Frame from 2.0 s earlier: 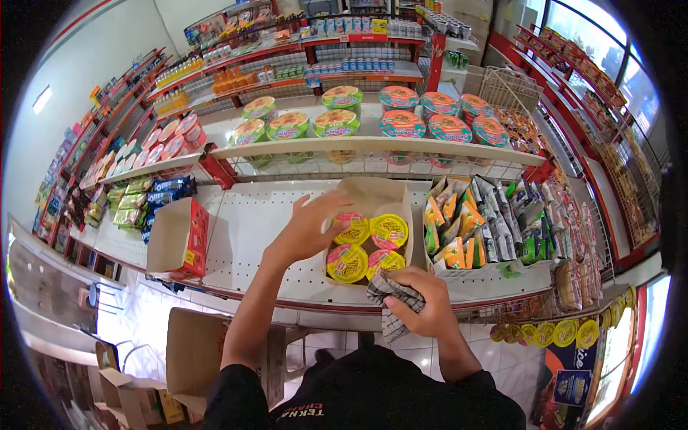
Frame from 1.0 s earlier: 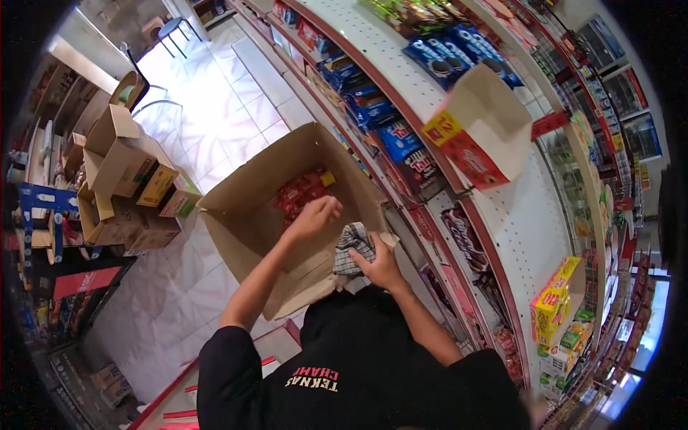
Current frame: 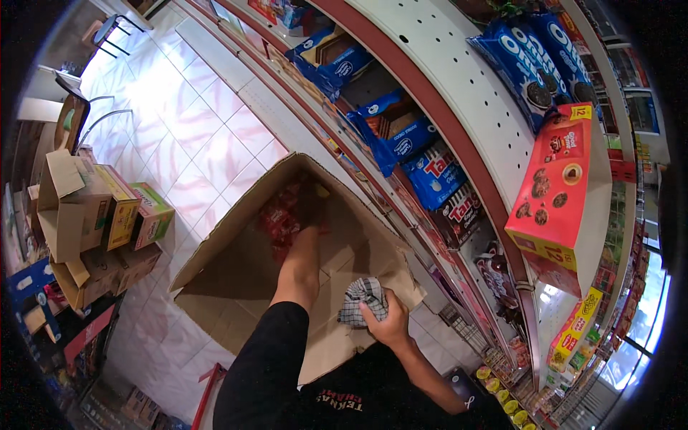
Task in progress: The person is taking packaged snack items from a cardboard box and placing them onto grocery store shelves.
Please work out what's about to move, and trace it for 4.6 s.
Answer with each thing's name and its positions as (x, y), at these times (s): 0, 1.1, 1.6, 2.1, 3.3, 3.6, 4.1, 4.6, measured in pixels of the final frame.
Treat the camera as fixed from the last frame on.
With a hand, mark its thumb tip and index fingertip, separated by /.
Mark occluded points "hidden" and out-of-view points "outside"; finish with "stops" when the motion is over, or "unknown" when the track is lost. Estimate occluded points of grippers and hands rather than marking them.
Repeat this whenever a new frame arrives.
gray checkered cloth: (362, 301) (334, 340) (460, 375) (497, 390) (513, 398) (509, 396) (508, 399) (513, 391)
small yellow cup with pink-and-yellow lid: (320, 191) (308, 312) (421, 343) (499, 347) (503, 366) (507, 358) (500, 362) (497, 367)
left hand: (324, 197)/(312, 188) (343, 339)/(318, 312) (434, 373)/(441, 361) (489, 384)/(509, 365) (499, 394)/(520, 379) stops
right hand: (362, 304)/(375, 291) (334, 363)/(336, 342) (450, 383)/(467, 370) (487, 397)/(499, 391) (498, 403)/(512, 405) (497, 399)/(511, 399) (496, 403)/(509, 402) (505, 394)/(518, 390)

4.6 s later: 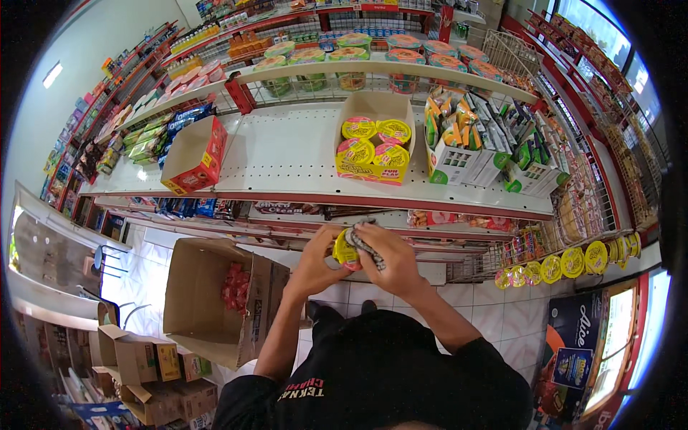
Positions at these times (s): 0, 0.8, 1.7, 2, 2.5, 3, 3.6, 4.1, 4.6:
gray checkered cloth: (365, 245) (408, 235) (389, 246) (395, 253) (393, 240) (343, 245) (352, 233) (310, 222) (297, 230)
small yellow cup with pink-and-yellow lid: (347, 248) (356, 234) (363, 249) (365, 252) (364, 246) (319, 237) (337, 242) (296, 234) (280, 220)
left hand: (354, 264)/(349, 233) (361, 250)/(355, 223) (360, 251)/(361, 230) (357, 251)/(363, 233) (359, 254)/(355, 230) (318, 251)/(315, 220) (325, 236)/(334, 225) (286, 242)/(294, 214) (282, 247)/(287, 200)
right hand: (361, 257)/(357, 237) (400, 238)/(403, 220) (383, 246)/(387, 232) (387, 257)/(391, 241) (385, 246)/(391, 233) (337, 255)/(343, 234) (346, 253)/(361, 218) (310, 237)/(311, 213) (288, 248)/(291, 236)

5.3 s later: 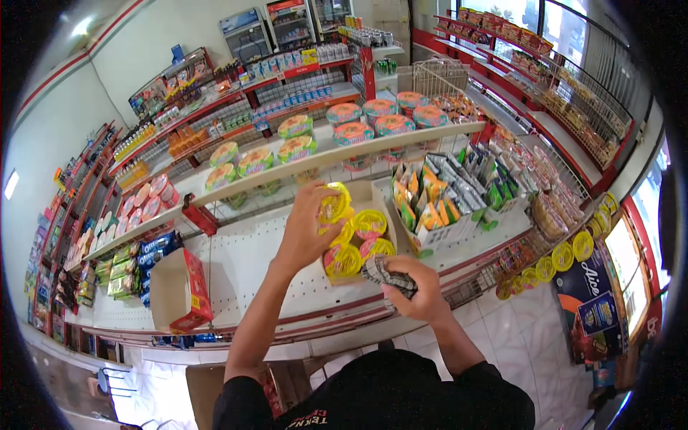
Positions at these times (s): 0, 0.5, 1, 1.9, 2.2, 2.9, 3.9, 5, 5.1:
gray checkered cloth: (388, 277) (377, 278) (393, 274) (246, 356) (264, 373) (273, 384) (252, 386) (266, 393) (266, 393)
small red snack packet: hidden hidden hidden (276, 412) (276, 412) (276, 412) (276, 412) (313, 400) (317, 400)
left hand: (340, 224)/(332, 194) (342, 222)/(342, 210) (324, 243)/(311, 215) (259, 377)/(242, 352) (263, 381)/(254, 369) (262, 390)/(262, 380) (240, 395)/(267, 384) (311, 403)/(305, 401) (318, 406)/(314, 405)
right hand: (385, 288)/(390, 268) (379, 292)/(377, 271) (393, 295)/(399, 274) (250, 364)/(251, 345) (257, 364)/(254, 350) (268, 379)/(262, 362) (261, 389)/(241, 378) (272, 395)/(259, 387) (272, 394)/(259, 386)

